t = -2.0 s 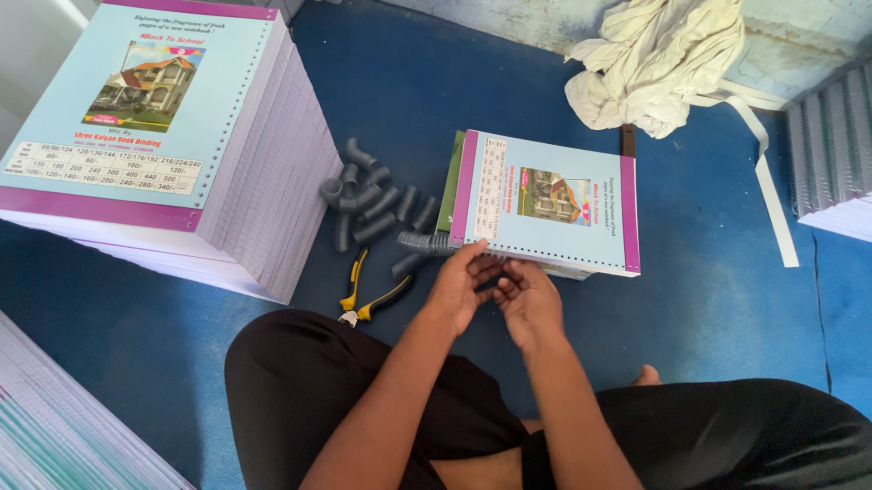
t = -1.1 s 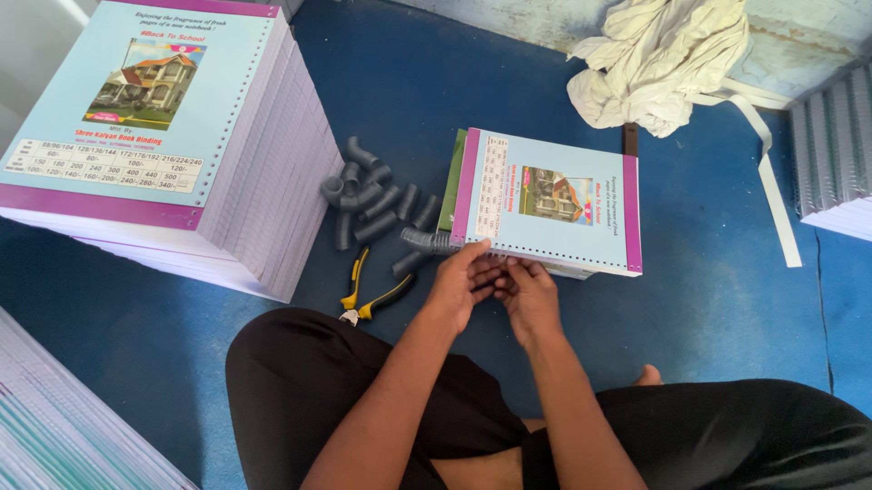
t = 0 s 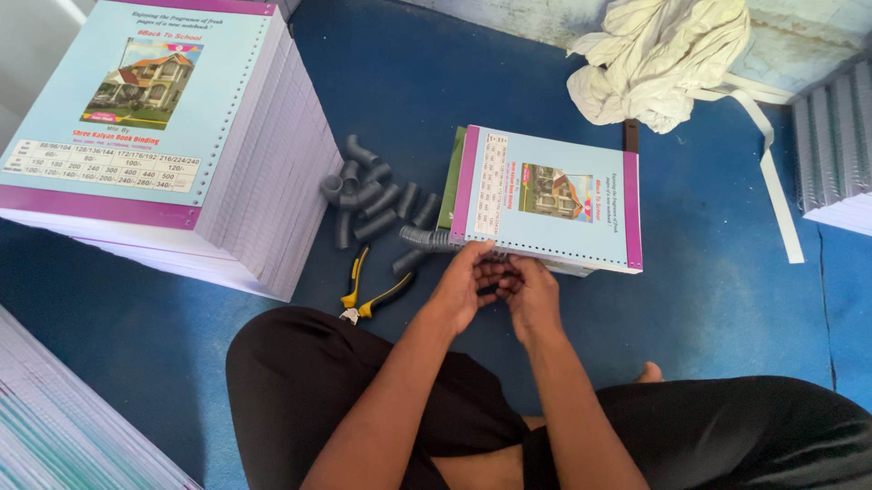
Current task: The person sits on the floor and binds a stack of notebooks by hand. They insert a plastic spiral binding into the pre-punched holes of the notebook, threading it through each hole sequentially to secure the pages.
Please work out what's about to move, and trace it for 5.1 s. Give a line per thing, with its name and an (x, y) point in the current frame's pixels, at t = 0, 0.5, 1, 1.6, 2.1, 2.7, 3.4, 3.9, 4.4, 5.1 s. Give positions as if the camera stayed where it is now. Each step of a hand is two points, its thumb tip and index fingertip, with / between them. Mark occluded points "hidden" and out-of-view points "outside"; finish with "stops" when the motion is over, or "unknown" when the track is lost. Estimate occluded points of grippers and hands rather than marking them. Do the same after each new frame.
left hand: (487, 243)/(497, 257) (487, 241)/(500, 255) (477, 231)/(504, 259) (479, 225)/(504, 251) (477, 224)/(505, 251) (479, 225)/(502, 258) (477, 227)/(503, 260) (464, 238)/(478, 238) (464, 233)/(473, 240) (454, 240)/(466, 237)
right hand: (517, 258)/(513, 258) (529, 256)/(513, 269) (512, 236)/(497, 259) (509, 240)/(495, 261) (509, 240)/(493, 260) (511, 238)/(493, 268) (516, 235)/(501, 276) (517, 246)/(507, 248) (519, 236)/(499, 257) (506, 246)/(505, 246)

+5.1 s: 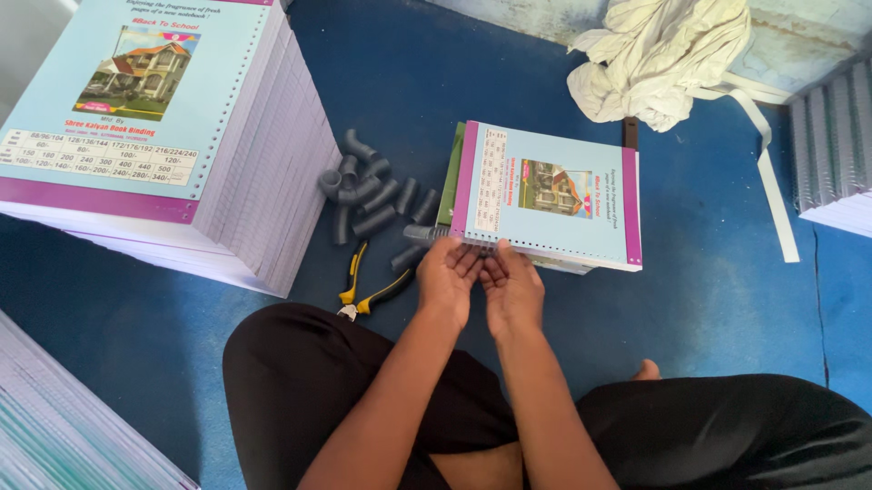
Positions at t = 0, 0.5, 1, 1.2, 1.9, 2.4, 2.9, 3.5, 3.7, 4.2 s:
right hand: (505, 244)/(503, 244) (496, 247)/(499, 241) (505, 237)/(499, 248) (511, 233)/(497, 253) (520, 237)/(497, 247) (522, 233)/(496, 254) (507, 247)/(500, 241) (524, 227)/(493, 248) (514, 239)/(494, 239) (502, 243)/(496, 246)

